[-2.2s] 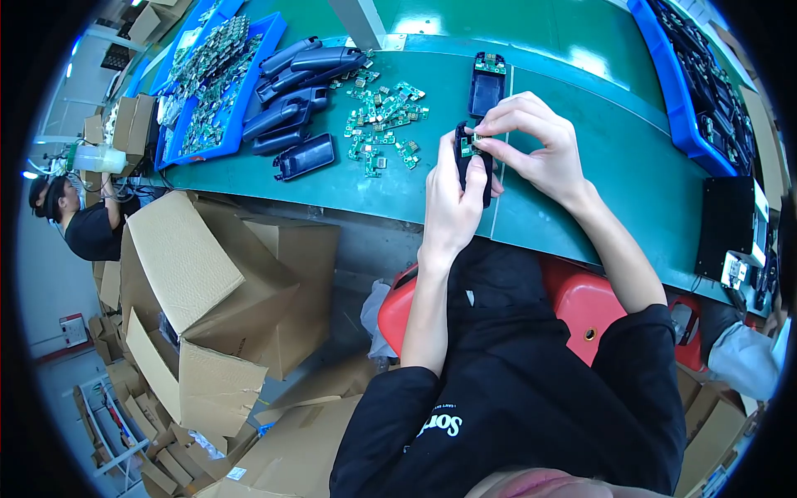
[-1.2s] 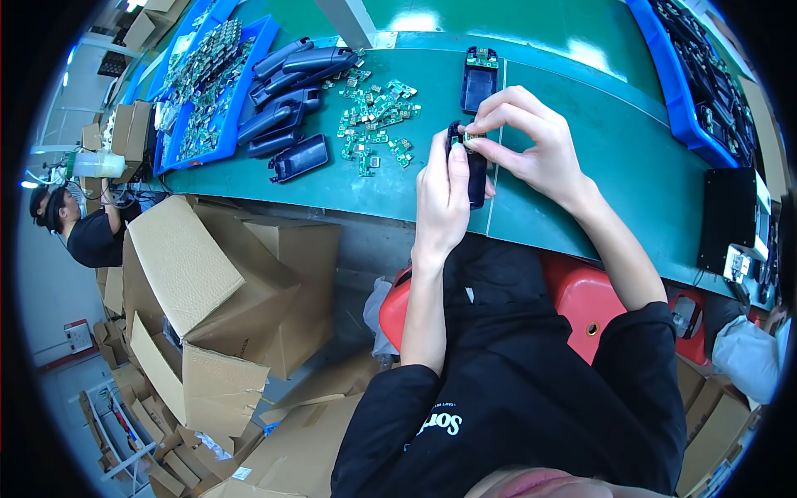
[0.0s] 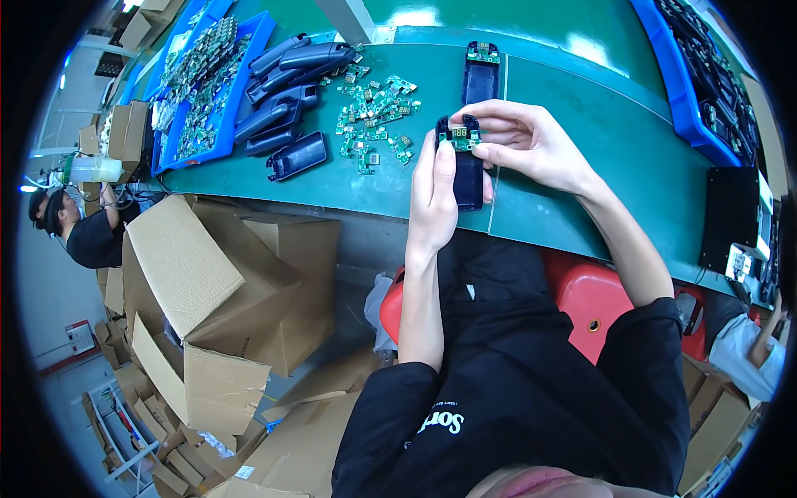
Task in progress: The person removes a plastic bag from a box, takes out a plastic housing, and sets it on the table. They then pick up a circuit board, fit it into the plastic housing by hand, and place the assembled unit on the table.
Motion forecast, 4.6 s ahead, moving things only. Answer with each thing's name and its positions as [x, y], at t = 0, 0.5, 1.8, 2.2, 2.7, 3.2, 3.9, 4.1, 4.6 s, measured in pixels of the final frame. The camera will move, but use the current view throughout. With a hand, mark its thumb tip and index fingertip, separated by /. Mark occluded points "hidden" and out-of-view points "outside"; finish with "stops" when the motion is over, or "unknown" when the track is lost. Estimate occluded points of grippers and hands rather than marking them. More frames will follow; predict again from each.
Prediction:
dark blue plastic housing: [462, 163] [463, 159] [513, 85] stops
small green circuit board: [460, 137] [459, 132] [523, 60] stops
dark blue plastic housing: [296, 156] [296, 156] [296, 156] [314, 159] [278, 179] [337, 180] [355, 210] [402, 200] [445, 184]
small green circuit board: hidden hidden hidden hidden hidden hidden [403, 136] [428, 121] [440, 160]
left hand: [443, 141]/[471, 135] [435, 134]/[470, 131] [292, 161]/[264, 165] [302, 164]/[281, 164] [270, 187]/[255, 165] [317, 190]/[307, 153] [339, 182]/[348, 156] [390, 172]/[388, 145] [452, 170]/[448, 141]
right hand: [475, 152]/[458, 119] [475, 146]/[458, 115] [503, 29]/[496, 7] [382, 103]/[369, 86] [418, 73]/[408, 71] [406, 125]/[400, 106] [408, 137]/[401, 122] [435, 122]/[425, 104] [461, 158]/[450, 138]

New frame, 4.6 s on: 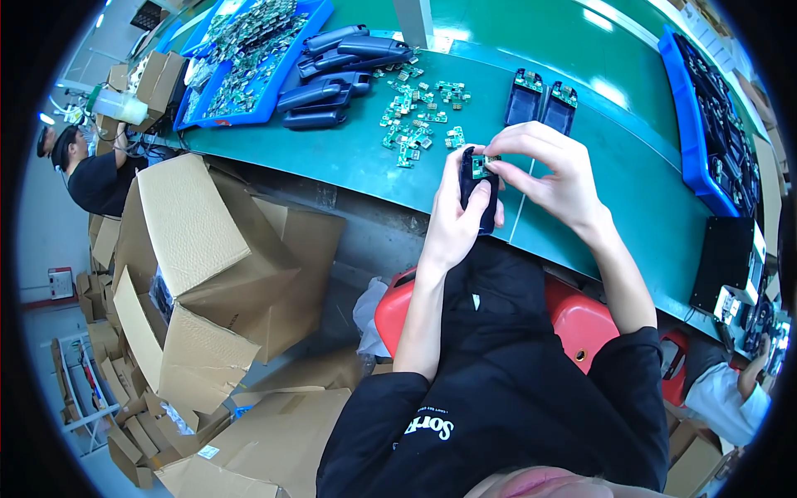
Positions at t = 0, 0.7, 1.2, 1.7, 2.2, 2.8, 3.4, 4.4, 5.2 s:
dark blue plastic housing: [479, 190] [481, 194] [481, 195] [481, 196] [484, 197] [473, 193] [473, 192] [604, 128] [590, 125]
small green circuit board: [481, 167] [476, 167] [477, 167] [479, 169] [482, 171] [474, 166] [474, 166] [610, 105] [593, 105]
dark blue plastic housing: [309, 96] [309, 96] [309, 96] [309, 96] [309, 96] [309, 96] [309, 96] [309, 96] [329, 88]
small green circuit board: [455, 137] [455, 137] [455, 137] [455, 137] [455, 137] [455, 137] [455, 137] [455, 137] [470, 130]
left hand: [487, 180]/[486, 153] [474, 171]/[485, 154] [474, 170]/[486, 155] [475, 170]/[488, 156] [478, 173]/[488, 157] [459, 163]/[481, 154] [458, 164]/[484, 155] [316, 101]/[302, 76] [329, 116]/[312, 76]
right hand: [499, 169]/[494, 149] [493, 174]/[493, 159] [495, 174]/[496, 162] [496, 173]/[495, 164] [497, 173]/[497, 164] [494, 177]/[474, 141] [489, 180]/[471, 146] [612, 115]/[610, 90] [458, 142]/[438, 131]

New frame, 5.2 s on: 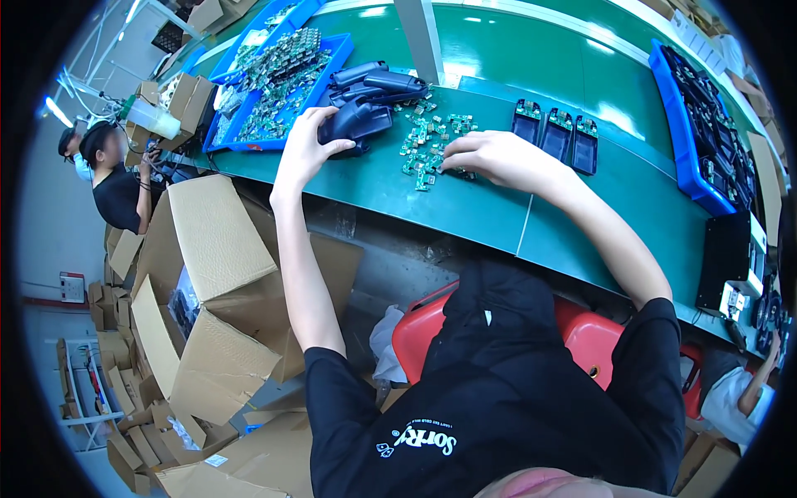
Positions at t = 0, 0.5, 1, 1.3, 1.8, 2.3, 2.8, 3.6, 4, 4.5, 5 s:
dark blue plastic housing: [352, 121] [426, 182] [497, 196] [499, 198] [503, 202] [498, 199] [499, 200] [491, 198] [490, 198] [488, 198] [484, 194]
small green circuit board: [477, 156] [485, 150] [498, 175] [496, 178] [496, 181] [495, 178] [496, 179] [491, 180] [491, 180] [489, 181] [484, 173]
left hand: [353, 145]/[337, 109] [422, 177]/[440, 162] [495, 187]/[503, 171] [500, 190]/[506, 175] [495, 185]/[507, 182] [490, 185]/[508, 179] [491, 185]/[507, 182] [475, 180]/[498, 180] [476, 181]/[497, 184] [472, 182]/[495, 184] [463, 177]/[493, 178]
right hand: [467, 168]/[449, 159] [491, 156]/[487, 143] [513, 176]/[510, 165] [512, 180]/[511, 169] [508, 186]/[509, 175] [509, 184]/[511, 175] [507, 184]/[512, 176] [504, 195]/[488, 167] [502, 194]/[489, 168] [500, 197]/[487, 170] [495, 192]/[486, 153]

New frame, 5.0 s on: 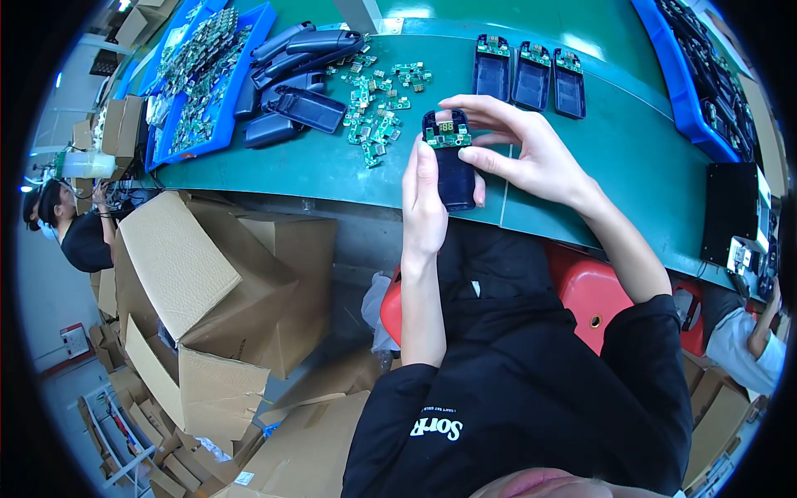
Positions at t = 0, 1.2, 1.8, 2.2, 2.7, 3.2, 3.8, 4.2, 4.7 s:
dark blue plastic housing: [451, 161] [605, 85] stops
small green circuit board: [447, 133] [605, 65] stops
dark blue plastic housing: [308, 108] [308, 108] [299, 111] [377, 163] [444, 152] [464, 155] [466, 158] [469, 160] [461, 160]
small green circuit board: hidden hidden hidden [457, 82] [471, 132] [472, 133] [467, 133] [470, 135] [463, 132]
dark blue plastic housing: [271, 129] [271, 129] [262, 144] [272, 133] stops
left hand: [420, 142]/[459, 136] [288, 120]/[272, 121] [297, 120]/[291, 124] [369, 146]/[374, 128] [451, 134]/[438, 115] [465, 138]/[460, 116] [458, 139]/[471, 129] [460, 141]/[471, 132] [434, 135]/[461, 134]
right hand: [464, 154]/[446, 107] [589, 55]/[578, 28] [409, 83]/[387, 70] [442, 95]/[440, 76] [474, 143]/[477, 120] [488, 138]/[486, 121] [482, 141]/[478, 125] [482, 144]/[481, 128] [478, 147]/[455, 110]

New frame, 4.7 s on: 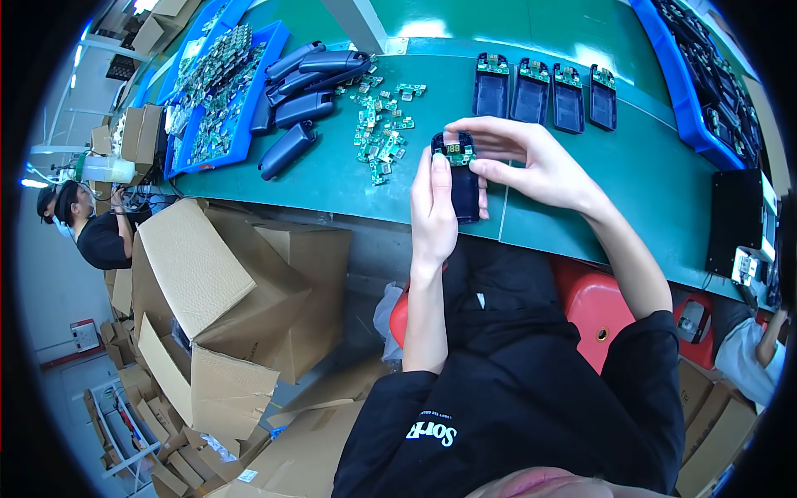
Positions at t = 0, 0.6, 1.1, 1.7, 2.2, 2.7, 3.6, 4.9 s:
dark blue plastic housing: [457, 178] [462, 171] [608, 111] [636, 112] stops
small green circuit board: [455, 153] [460, 146] [616, 79] [639, 92] stops
dark blue plastic housing: [286, 149] [286, 149] [286, 149] [286, 149] [294, 138] [316, 182] [443, 184] [454, 191]
small green circuit board: hidden hidden hidden [405, 92] [405, 92] [414, 82] [475, 135] [449, 165]
left hand: [434, 154]/[461, 151] [439, 147]/[470, 146] [467, 152]/[494, 136] [439, 162]/[436, 144] [312, 149]/[287, 119] [347, 181]/[305, 147] [454, 178]/[436, 136] [439, 166]/[470, 159]
right hand: [476, 164]/[453, 130] [475, 166]/[458, 127] [614, 97]/[606, 55] [639, 104]/[631, 80] [491, 77]/[477, 50] [413, 94]/[406, 78] [489, 136]/[476, 115] [476, 168]/[455, 135]

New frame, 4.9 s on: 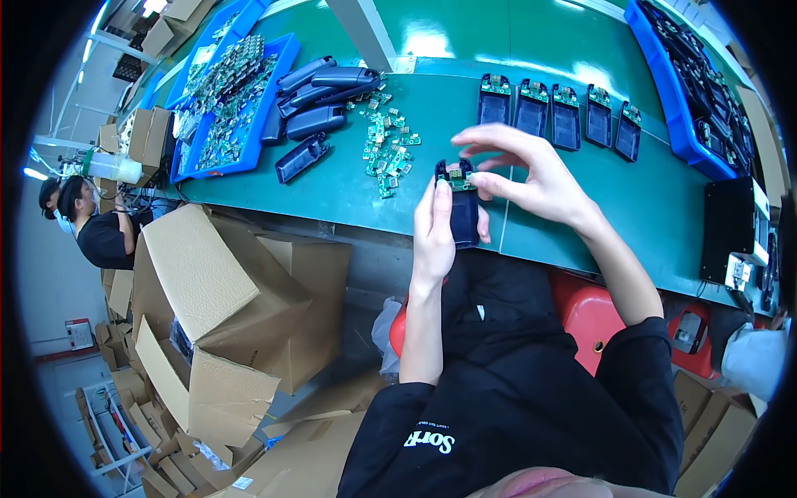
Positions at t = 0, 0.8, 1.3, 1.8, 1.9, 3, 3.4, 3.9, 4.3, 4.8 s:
dark blue plastic housing: [460, 204] [460, 204] [472, 204] [452, 109] [455, 106] stops
small green circuit board: [456, 179] [459, 178] [470, 176] [457, 81] [459, 78] [455, 84] stops
dark blue plastic housing: [303, 158] [303, 158] [303, 158] [303, 158] [303, 158] [288, 162] [406, 187] [464, 205] stops
small green circuit board: hidden hidden hidden hidden hidden [381, 118] [438, 128] [459, 187] stops
left hand: [446, 180]/[474, 174] [443, 181]/[474, 172] [449, 175]/[486, 181] [450, 178]/[440, 147] [455, 179]/[441, 148] [296, 171]/[286, 166] [414, 188]/[407, 163] [474, 194]/[469, 166] [470, 197]/[467, 166] [452, 191]/[469, 171]
right hand: [480, 183]/[461, 152] [474, 190]/[457, 161] [477, 194]/[456, 155] [461, 90]/[453, 63] [460, 88]/[454, 63] [392, 132]/[383, 113] [444, 132]/[437, 110] [472, 186]/[465, 167] stops

